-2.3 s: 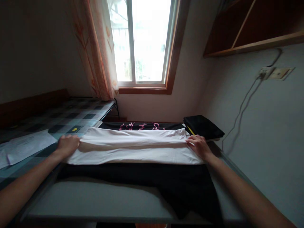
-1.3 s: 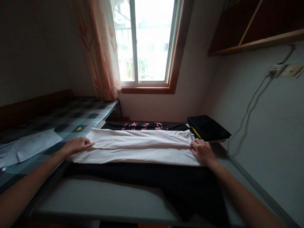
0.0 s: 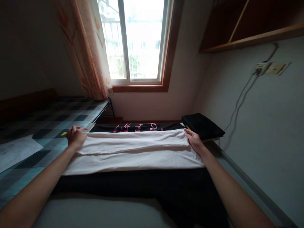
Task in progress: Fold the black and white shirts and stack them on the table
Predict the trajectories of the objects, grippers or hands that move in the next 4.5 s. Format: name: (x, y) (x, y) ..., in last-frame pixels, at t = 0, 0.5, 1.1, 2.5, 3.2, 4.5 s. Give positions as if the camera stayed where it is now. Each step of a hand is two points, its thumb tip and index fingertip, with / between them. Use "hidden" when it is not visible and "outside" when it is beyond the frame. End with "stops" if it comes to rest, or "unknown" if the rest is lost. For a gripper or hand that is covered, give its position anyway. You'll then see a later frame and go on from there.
left hand: (87, 131)/(86, 130) (119, 153)/(123, 148) (94, 144)/(90, 140) unknown
right hand: (183, 133)/(182, 130) (186, 145)/(184, 145) (185, 146)/(185, 147) (157, 148)/(158, 138) (137, 143)/(140, 134) (170, 139)/(170, 135)

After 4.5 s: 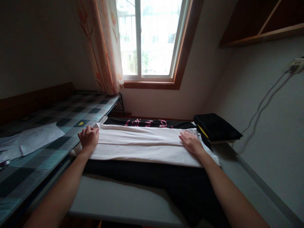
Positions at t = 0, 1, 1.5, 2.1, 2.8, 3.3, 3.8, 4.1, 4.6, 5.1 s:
white shirt: (144, 144) (143, 144) (144, 144) (158, 144) stops
left hand: (98, 131)/(97, 130) (92, 132)/(89, 133) (94, 135)/(92, 134) (135, 138)/(134, 138) (141, 138)/(140, 138) (140, 140)/(141, 134) (141, 139)/(142, 139) stops
right hand: (181, 137)/(180, 133) (181, 137)/(180, 133) (181, 136)/(179, 134) (181, 136)/(179, 134) (180, 137)/(179, 134) (173, 140)/(172, 135) (182, 136)/(181, 133) (194, 139)/(199, 136) (196, 139)/(202, 143) (196, 139)/(201, 143)

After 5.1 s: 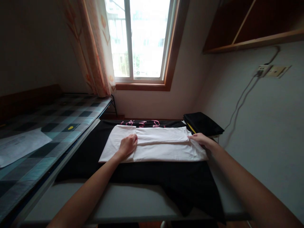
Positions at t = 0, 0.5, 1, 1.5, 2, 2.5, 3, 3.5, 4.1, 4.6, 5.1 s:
white shirt: (152, 144) (151, 144) (141, 143) (140, 144) (141, 141) (140, 141) (138, 141) stops
left hand: (136, 140)/(137, 140) (136, 140)/(137, 141) (136, 140)/(137, 140) (136, 140)/(137, 140) (154, 161)/(157, 157) (152, 157)/(153, 157) (149, 151)/(147, 150) (136, 149)/(133, 147) (138, 148)/(137, 149) (146, 160)/(149, 157) (150, 162)/(147, 159)
right hand: (187, 136)/(191, 140) (185, 140)/(183, 135) (158, 133)/(156, 128) (153, 131)/(155, 132) (154, 127)/(156, 126) (153, 126)/(154, 124) (148, 128)/(149, 125) (135, 128)/(137, 128) (137, 127)/(139, 128) (146, 126)/(148, 128) (144, 126)/(145, 126)

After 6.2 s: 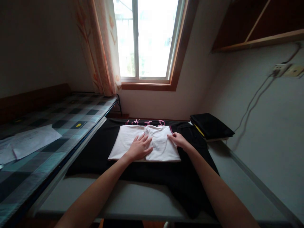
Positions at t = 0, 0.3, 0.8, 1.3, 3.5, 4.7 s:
white shirt: (145, 143) (147, 143) (158, 143) (144, 142) (142, 142) (149, 134)
left hand: (153, 148)/(153, 139) (142, 139)/(141, 135) (146, 144)/(146, 136) (132, 122)/(142, 125) unknown
right hand: (167, 136)/(169, 138) (168, 137)/(168, 135) (180, 138)/(181, 139) (148, 125)/(145, 123) (159, 134)/(156, 130) (168, 133)/(167, 133)

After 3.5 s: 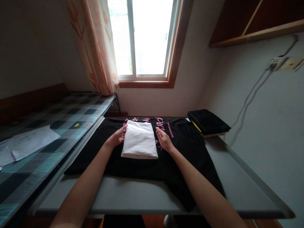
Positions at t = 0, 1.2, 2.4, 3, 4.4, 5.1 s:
white shirt: (140, 139) (147, 131) (146, 134) (144, 134) (147, 134) (147, 134)
right hand: (156, 131)/(154, 128) (166, 130)/(165, 130) (165, 138)/(163, 137) (152, 130)/(151, 126) (151, 132)/(155, 126) (143, 123)/(145, 122)

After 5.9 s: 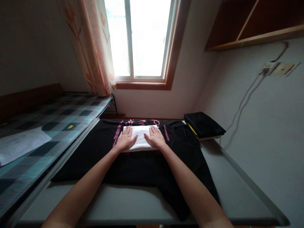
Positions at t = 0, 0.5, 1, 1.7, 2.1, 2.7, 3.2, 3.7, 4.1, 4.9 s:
left hand: (137, 136)/(132, 128) (135, 136)/(130, 129) (138, 138)/(135, 130) (141, 141)/(139, 133) (137, 140)/(135, 132) (141, 148)/(144, 143) (135, 150)/(141, 147) (134, 143)/(140, 139) (141, 142)/(145, 137) (142, 148)/(145, 146)
right hand: (144, 133)/(150, 127) (150, 134)/(156, 128) (141, 132)/(145, 126) (143, 136)/(147, 128) (150, 137)/(153, 130) (150, 138)/(146, 133) (148, 141)/(145, 140) (153, 140)/(150, 136) (155, 136)/(155, 132) (157, 129)/(150, 132)

